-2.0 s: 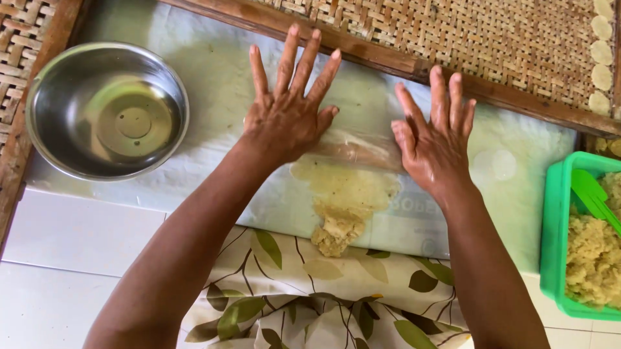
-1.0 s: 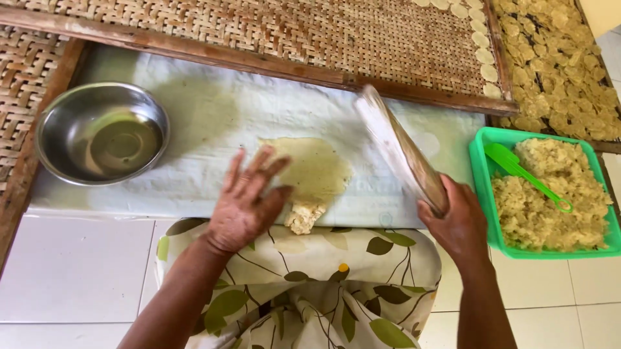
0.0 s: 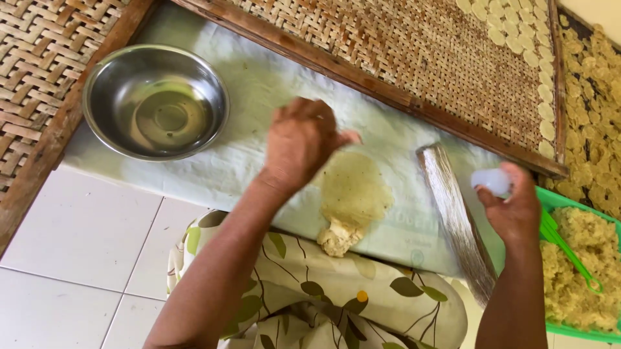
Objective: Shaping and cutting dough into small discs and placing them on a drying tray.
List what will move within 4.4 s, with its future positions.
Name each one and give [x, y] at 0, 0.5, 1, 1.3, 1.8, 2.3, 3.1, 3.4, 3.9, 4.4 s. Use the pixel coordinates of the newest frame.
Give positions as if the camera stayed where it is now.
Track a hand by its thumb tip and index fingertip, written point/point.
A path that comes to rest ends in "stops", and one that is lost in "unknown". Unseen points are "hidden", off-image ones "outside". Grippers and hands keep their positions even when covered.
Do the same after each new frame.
small translucent plastic cutter cup: [491, 182] [326, 160] [316, 163] [318, 158] [322, 151] [323, 153] [354, 155] [349, 153] stops
left hand: [352, 146]/[330, 137] [294, 117]/[321, 93] [305, 123]/[322, 95] [306, 121]/[322, 98] [309, 120]/[325, 99] [307, 118]/[325, 99] [310, 114]/[320, 104] [310, 113]/[319, 104] [311, 116]/[321, 104] [313, 117]/[323, 108]
right hand: [471, 191]/[492, 167] [331, 180]/[320, 142] [322, 175]/[315, 135] [323, 170]/[311, 135] [333, 173]/[316, 137] [330, 166]/[317, 137] [355, 171]/[352, 134] [349, 170]/[345, 134] [346, 168]/[343, 131] [354, 165]/[344, 130]

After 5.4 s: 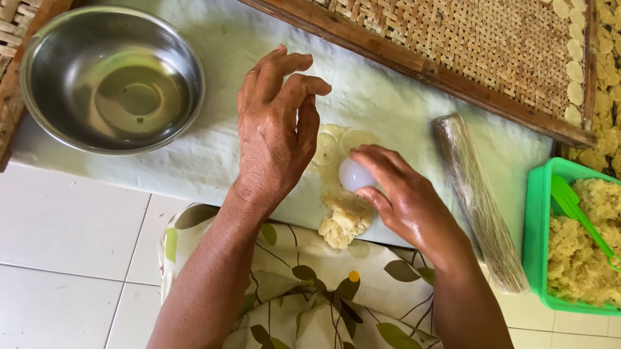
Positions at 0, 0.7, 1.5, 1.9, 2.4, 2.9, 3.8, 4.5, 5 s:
small translucent plastic cutter cup: [357, 174] [344, 175] [346, 181] [347, 172] [350, 174] [433, 153] [417, 156] [375, 169] [371, 171]
left hand: [305, 100]/[319, 92] [308, 105]/[322, 97] [312, 107]/[326, 98] [312, 107]/[328, 98] [309, 113]/[329, 104] [357, 189]/[373, 186] [416, 322]/[416, 314] [418, 322]/[413, 307] [413, 315]/[410, 305]
right hand: [358, 192]/[355, 151] [345, 196]/[338, 156] [346, 195]/[341, 155] [345, 196]/[342, 154] [348, 189]/[349, 149] [427, 165]/[448, 127] [413, 169]/[424, 131] [377, 188]/[372, 150] [375, 187]/[368, 151]

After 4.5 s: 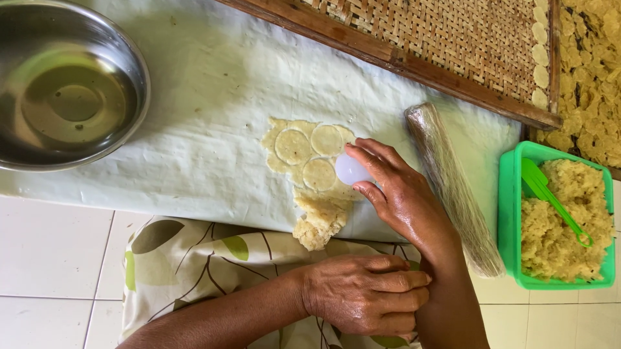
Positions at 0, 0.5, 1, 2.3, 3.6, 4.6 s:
small translucent plastic cutter cup: [353, 168] [348, 170] [351, 172] [423, 194] hidden [421, 210]
left hand: [404, 329]/[397, 314] [398, 322]/[394, 312] [398, 325]/[394, 310] [305, 173]/[316, 188] [259, 133]/[298, 122] [268, 134]/[306, 127]
right hand: [355, 188]/[348, 147] [354, 186]/[344, 149] [354, 186]/[347, 148] [417, 201]/[425, 162] [364, 152]/[357, 144] [395, 174]/[393, 169]

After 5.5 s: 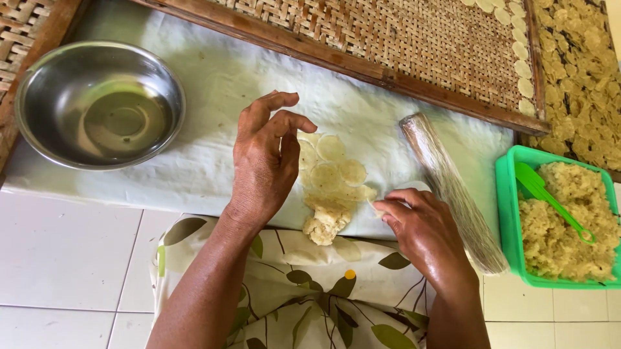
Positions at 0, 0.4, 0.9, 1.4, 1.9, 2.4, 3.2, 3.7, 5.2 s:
left hand: [285, 135]/[307, 129] [287, 138]/[308, 131] [290, 136]/[307, 131] [291, 139]/[308, 132] [295, 140]/[309, 133] [294, 140]/[309, 133] [286, 143]/[307, 133] [285, 145]/[305, 133] [249, 111]/[211, 54]
right hand: [382, 219]/[379, 207] [374, 201]/[381, 187] [370, 207]/[374, 197] [351, 228]/[337, 212] [356, 221]/[350, 213] [369, 227]/[358, 215] [353, 220]/[356, 183] [370, 210]/[365, 185] [279, 70]/[270, 69]

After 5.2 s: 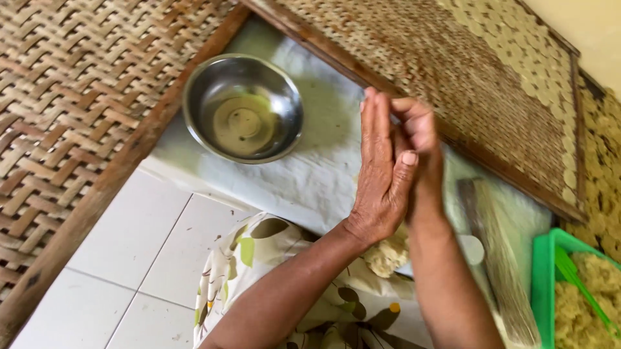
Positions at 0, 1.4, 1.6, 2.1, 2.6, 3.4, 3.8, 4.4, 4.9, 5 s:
left hand: [404, 148]/[374, 97] [437, 183]/[427, 154] [432, 176]/[422, 151] [440, 181]/[435, 157] [439, 181]/[435, 158] [437, 182]/[433, 161] stops
right hand: [416, 120]/[397, 116] [433, 253]/[418, 239] [435, 252]/[423, 242] [430, 235]/[410, 210] [429, 238]/[409, 210] [436, 230]/[415, 213] [436, 229]/[414, 207] [429, 226]/[416, 212] [426, 223]/[413, 204] [426, 227]/[407, 206]

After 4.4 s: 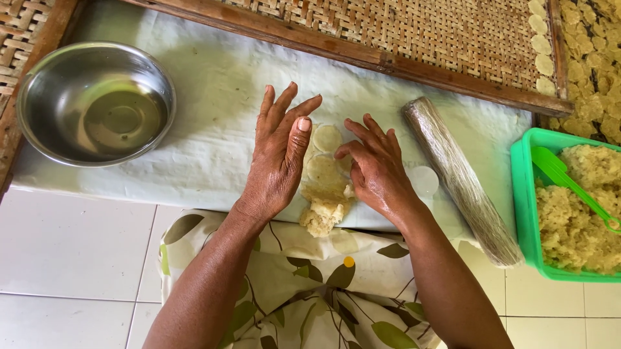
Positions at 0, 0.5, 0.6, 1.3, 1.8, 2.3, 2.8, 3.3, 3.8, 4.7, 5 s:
left hand: [306, 122]/[316, 99] [307, 123]/[316, 100] [307, 123]/[316, 100] [307, 124]/[316, 100] [307, 125]/[315, 101] [306, 124]/[315, 100] [306, 126]/[314, 102] [303, 125]/[312, 101] [302, 127]/[310, 101] [298, 129]/[306, 102] [312, 173]/[336, 165]
right hand: [362, 167]/[342, 157] [356, 165]/[334, 148] [357, 170]/[328, 153] [355, 168]/[335, 158] [337, 164]/[342, 153] [341, 148]/[344, 138] [328, 165]/[329, 149] [372, 193]/[356, 160] [366, 201]/[366, 173] [359, 207]/[355, 182] [363, 207]/[347, 186]

